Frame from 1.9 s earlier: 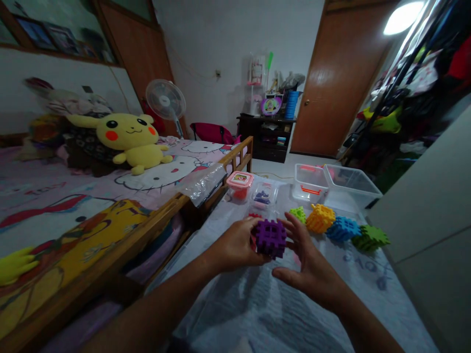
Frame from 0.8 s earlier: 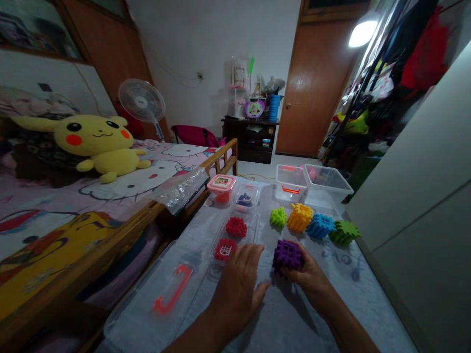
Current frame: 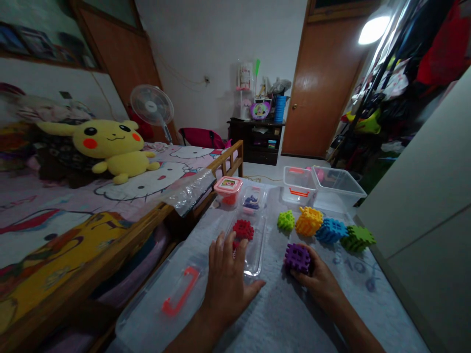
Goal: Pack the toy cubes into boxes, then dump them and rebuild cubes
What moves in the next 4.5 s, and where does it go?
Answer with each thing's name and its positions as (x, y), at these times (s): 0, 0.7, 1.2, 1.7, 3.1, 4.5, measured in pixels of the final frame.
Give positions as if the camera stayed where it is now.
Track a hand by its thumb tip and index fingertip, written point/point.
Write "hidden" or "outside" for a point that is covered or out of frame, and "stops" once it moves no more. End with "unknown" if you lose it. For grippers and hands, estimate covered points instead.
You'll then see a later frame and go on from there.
stack of purple waffle blocks: (297, 259) (291, 265) (287, 265) (273, 272) (271, 269) (269, 257)
clear lid with orange handle: (169, 297) (169, 297) (169, 297) (169, 297) (169, 297) (181, 317)
clear container of red waffle blocks: (241, 243) (235, 240) (230, 236) (227, 236) (227, 236) (216, 232)
left hand: (256, 277)/(247, 243) (243, 259)/(233, 236) (239, 255)/(228, 230) (245, 256)/(226, 227) (242, 261)/(222, 233) (188, 279)/(180, 250)
right hand: (292, 270)/(295, 247) (294, 272)/(292, 249) (296, 277)/(295, 248) (275, 285)/(267, 254) (264, 274)/(260, 244) (230, 237)/(237, 226)

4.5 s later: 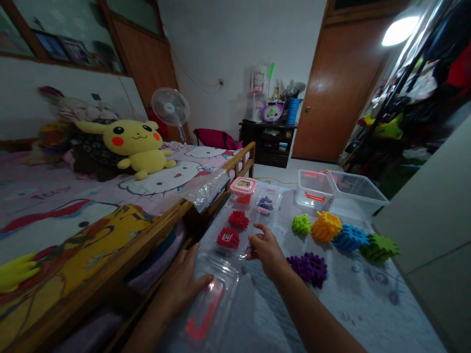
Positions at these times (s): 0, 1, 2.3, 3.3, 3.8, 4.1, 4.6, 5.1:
clear lid with orange handle: (200, 309) (230, 298) stops
clear container of red waffle blocks: (233, 230) (226, 226) (226, 226) (231, 221) (226, 223) stops
left hand: (207, 273)/(199, 246) (235, 191)/(231, 187) (234, 196)/(232, 195) (233, 204)/(232, 202) (228, 207)/(226, 208) (227, 205)/(222, 200) (288, 302)/(296, 264) (296, 283)/(302, 261)
right hand: (248, 236)/(254, 226) (268, 211)/(279, 199) (263, 206)/(267, 207) (247, 213)/(249, 211) (241, 215)/(244, 216) (275, 221)/(277, 214) (316, 289)/(307, 250) (315, 283)/(305, 252)

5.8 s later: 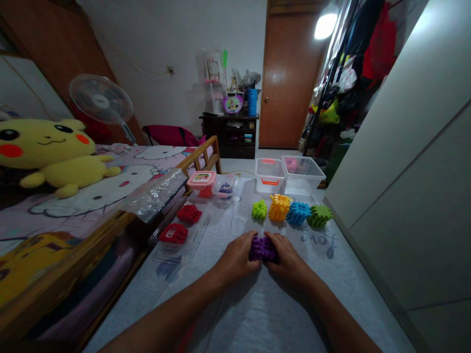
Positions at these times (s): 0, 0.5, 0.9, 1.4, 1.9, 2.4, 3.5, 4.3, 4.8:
stack of purple waffle blocks: (263, 249) (274, 248) (269, 246) (272, 249) (270, 248) (270, 247) (265, 252) (213, 245) (184, 232)
clear box with orange latches: (269, 176) (269, 176) (269, 176) (269, 176) (269, 176) (270, 174) (265, 161) (280, 247) (245, 258)
left hand: (257, 262)/(261, 235) (268, 262)/(277, 239) (267, 269)/(269, 241) (269, 276)/(275, 240) (268, 267)/(271, 247) (268, 266)/(275, 248) (264, 270)/(274, 245) (221, 257)/(230, 231) (208, 240)/(213, 212)
right hand: (270, 260)/(263, 235) (268, 261)/(270, 226) (269, 265)/(264, 234) (274, 267)/(268, 231) (284, 194)/(277, 191) (267, 185)/(268, 179) (266, 183)/(264, 176) (307, 300)/(295, 299) (254, 318)/(244, 309)

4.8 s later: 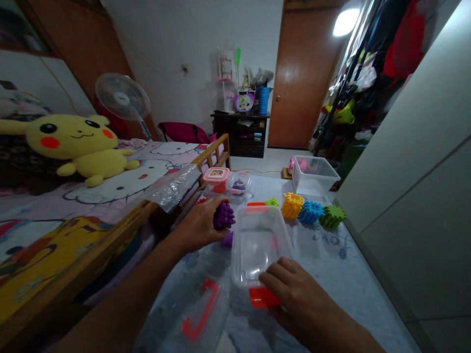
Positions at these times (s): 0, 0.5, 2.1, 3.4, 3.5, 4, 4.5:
stack of purple waffle blocks: (224, 217) (254, 225) (210, 227) (241, 239) (243, 242) (258, 232) (271, 235)
left hand: (227, 231)/(231, 206) (252, 241)/(259, 216) (216, 239)/(216, 217) (238, 252)/(253, 224) (240, 254)/(260, 226) (257, 247)/(272, 208) (270, 248)/(275, 230)
right hand: (270, 304)/(262, 295) (298, 243)/(295, 242) (214, 237)/(209, 230) (257, 248)/(241, 229) (259, 251)/(242, 233) (274, 232)/(266, 209) (294, 240)/(294, 233)

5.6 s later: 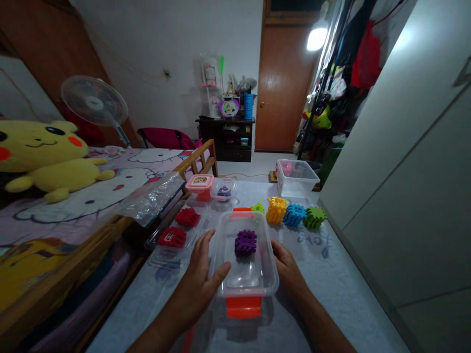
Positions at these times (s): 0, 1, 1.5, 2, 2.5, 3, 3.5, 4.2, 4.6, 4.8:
stack of purple waffle blocks: (246, 243) (246, 243) (246, 243) (246, 243) (246, 243) (246, 243) (246, 243) (246, 243) (225, 241) (225, 242)
stack of lime green waffle blocks: (258, 209) hidden hidden hidden (232, 222) (224, 273) (227, 270) (231, 267) stops
clear box with orange latches: (244, 258) (229, 257) stops
left hand: (225, 258)/(214, 231) (185, 302)/(185, 266) (185, 307)/(190, 277) (183, 305)/(186, 276) (181, 308)/(186, 281) (174, 312)/(178, 284) (179, 307)/(182, 281) (182, 307)/(186, 277) (178, 313)/(183, 290) (182, 311)/(188, 290)
right hand: (260, 251)/(256, 247) (253, 220)/(247, 206) unknown

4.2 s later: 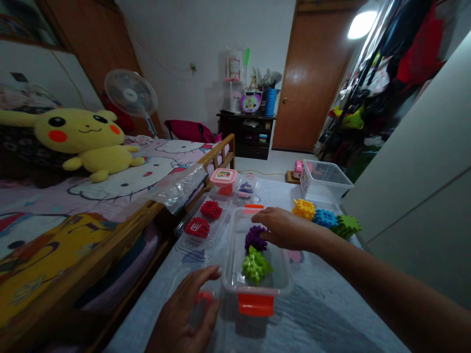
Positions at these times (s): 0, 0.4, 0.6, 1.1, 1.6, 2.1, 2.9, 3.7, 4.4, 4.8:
clear lid with orange handle: (194, 312) (194, 312) (194, 312) (194, 312) (194, 312) (194, 312) (169, 327) (274, 247) (282, 228) (260, 246)
left hand: (214, 299)/(217, 271) (210, 304)/(215, 282) (213, 303)/(219, 283) (211, 328)/(219, 313) (208, 328)/(222, 306) (175, 288)/(182, 269) (153, 269)/(160, 256) (239, 207)/(237, 196) (265, 199)/(266, 197) (241, 232)/(233, 212)
right hand: (261, 234)/(254, 229) (264, 244)/(256, 232) (259, 239)/(251, 234) (270, 260)/(260, 260) (264, 264)/(254, 263) (265, 260)/(257, 251) (298, 249)/(295, 248) (333, 282)/(289, 237) (302, 266)/(295, 241) (247, 287)/(246, 260)

